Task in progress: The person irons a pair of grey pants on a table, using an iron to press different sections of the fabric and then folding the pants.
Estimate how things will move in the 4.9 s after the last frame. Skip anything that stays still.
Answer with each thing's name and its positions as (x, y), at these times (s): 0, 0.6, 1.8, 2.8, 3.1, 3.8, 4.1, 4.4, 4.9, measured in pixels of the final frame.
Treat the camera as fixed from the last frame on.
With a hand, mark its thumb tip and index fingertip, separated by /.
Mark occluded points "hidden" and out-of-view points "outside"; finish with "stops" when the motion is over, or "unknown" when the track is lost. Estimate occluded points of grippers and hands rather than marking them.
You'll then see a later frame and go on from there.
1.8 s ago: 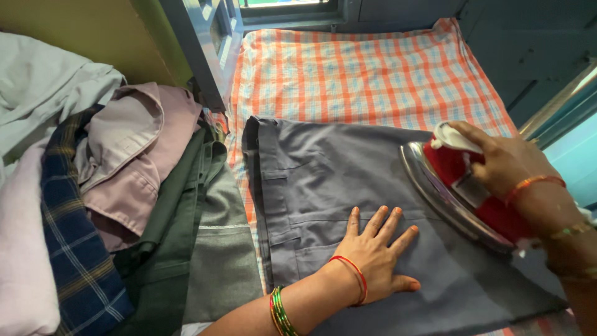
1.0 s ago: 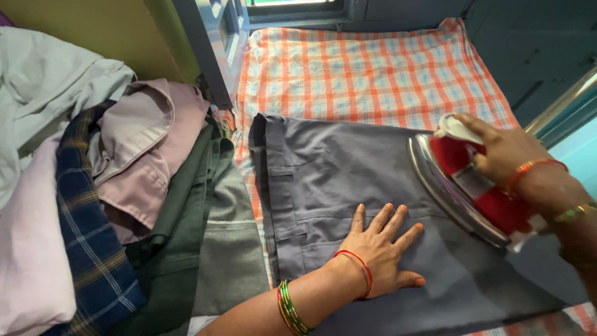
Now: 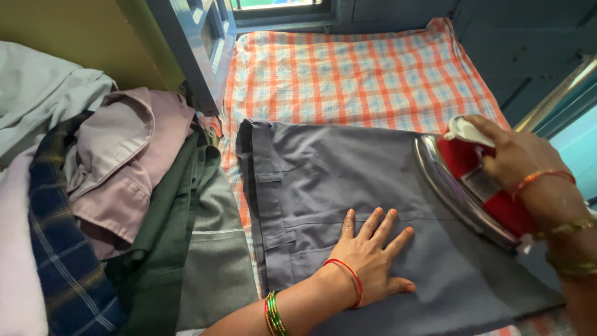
red and white iron: (474, 187) (468, 168) (502, 193) (510, 197) (542, 240) (525, 196) (517, 169) (513, 152) (541, 194)
right hand: (488, 156)/(473, 114) (478, 138)/(466, 97) (518, 164)/(511, 123) (529, 167)/(513, 125) (558, 210)/(541, 164) (549, 168)/(536, 127) (536, 140)/(528, 102) (529, 124)/(523, 93) (555, 172)/(539, 133)

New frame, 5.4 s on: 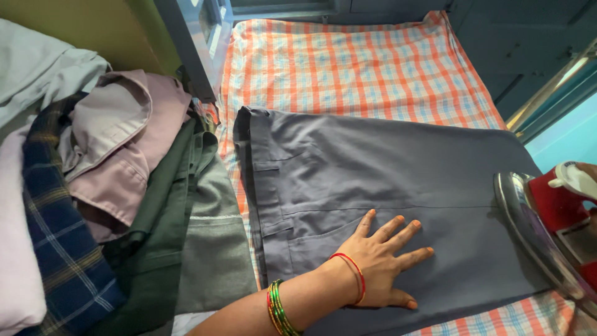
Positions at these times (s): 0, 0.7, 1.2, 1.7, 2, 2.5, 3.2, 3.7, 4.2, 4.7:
red and white iron: (555, 233) (529, 162) (529, 161) (552, 225) (547, 222) (493, 165) (503, 193) (535, 251) (484, 184) (442, 147)
right hand: (567, 213)/(550, 175) (544, 131)/(536, 102) (544, 131)/(535, 97) (574, 210)/(549, 167) (567, 200)/(540, 156) (511, 137)/(496, 97) (521, 164)/(510, 122) (556, 227)/(536, 173) (499, 158)/(486, 113) (459, 122)/(450, 82)

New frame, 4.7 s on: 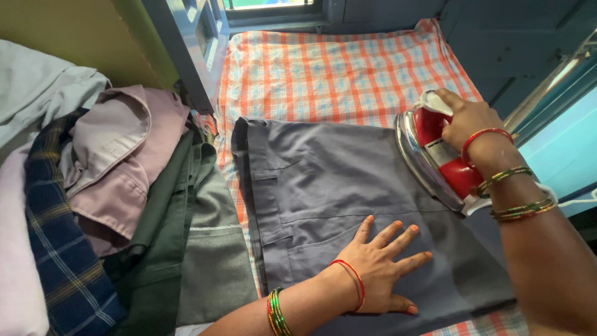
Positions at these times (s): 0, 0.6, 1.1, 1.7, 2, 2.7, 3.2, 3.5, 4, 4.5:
red and white iron: (436, 154) (483, 224) (476, 218) (407, 154) (392, 145) (389, 146) (386, 146) (380, 146) (403, 157) (480, 198)
right hand: (451, 130)/(441, 90) (502, 203)/(486, 152) (487, 192)/(460, 145) (406, 131)/(385, 96) (388, 120)/(372, 87) (382, 128)/(365, 94) (377, 126)/(358, 96) (383, 123)/(361, 90) (400, 134)/(384, 99) (494, 169)/(476, 130)

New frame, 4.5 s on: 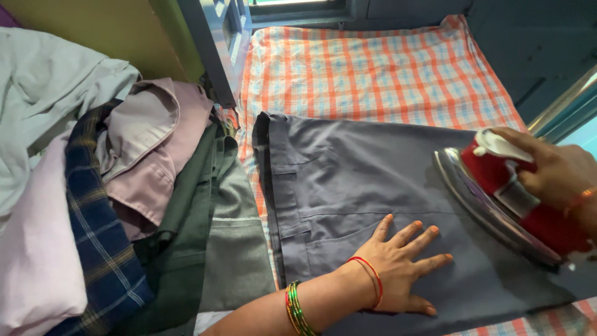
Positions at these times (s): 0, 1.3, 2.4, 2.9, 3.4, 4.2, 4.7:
red and white iron: (504, 201) (495, 148) (491, 136) (488, 133) (486, 54) (448, 37) (449, 42)
left hand: (433, 316)/(449, 256) (436, 314)/(449, 254) (418, 289)/(447, 255) (423, 275)/(446, 253) (422, 273)/(445, 255) (413, 265)/(425, 245) (422, 273)/(446, 255)
right hand: (520, 171)/(502, 130) (509, 122)/(494, 85) (491, 113)/(494, 103) (501, 108)/(501, 94) (520, 37)/(526, 16) (465, 29)/(473, 19) (460, 55)/(489, 22)

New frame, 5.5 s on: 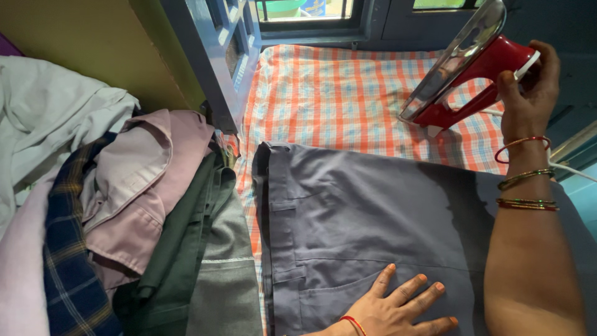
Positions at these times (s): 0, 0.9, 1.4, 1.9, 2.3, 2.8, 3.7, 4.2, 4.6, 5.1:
red and white iron: (466, 75) (474, 87) stops
grey pants: (414, 252) (414, 252) (414, 252) (416, 254) (415, 252) (441, 250) (452, 258) stops
left hand: outside/(453, 321) outside/(459, 331) outside outside outside outside (376, 234)/(358, 193) stops
right hand: (495, 75)/(530, 46) (468, 187)/(473, 167) (437, 177)/(446, 174) (439, 176)/(441, 174) (445, 164)/(444, 162) (498, 157)/(505, 152) (552, 195)/(551, 178) (566, 186)/(563, 180) (555, 195)/(558, 181) (561, 192)/(560, 185)

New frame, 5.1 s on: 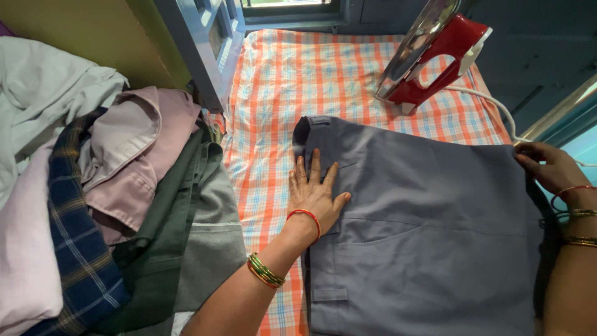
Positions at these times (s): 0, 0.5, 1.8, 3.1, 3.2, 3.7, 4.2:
grey pants: (429, 227) (430, 227) (432, 227) (437, 229) (441, 230) (455, 230) (456, 230)
right hand: (519, 158)/(519, 152) (520, 157)/(521, 153) (546, 236)/(544, 219) (565, 294)/(554, 251) (567, 295)/(557, 253) (579, 291)/(572, 250) (526, 247)/(517, 205)

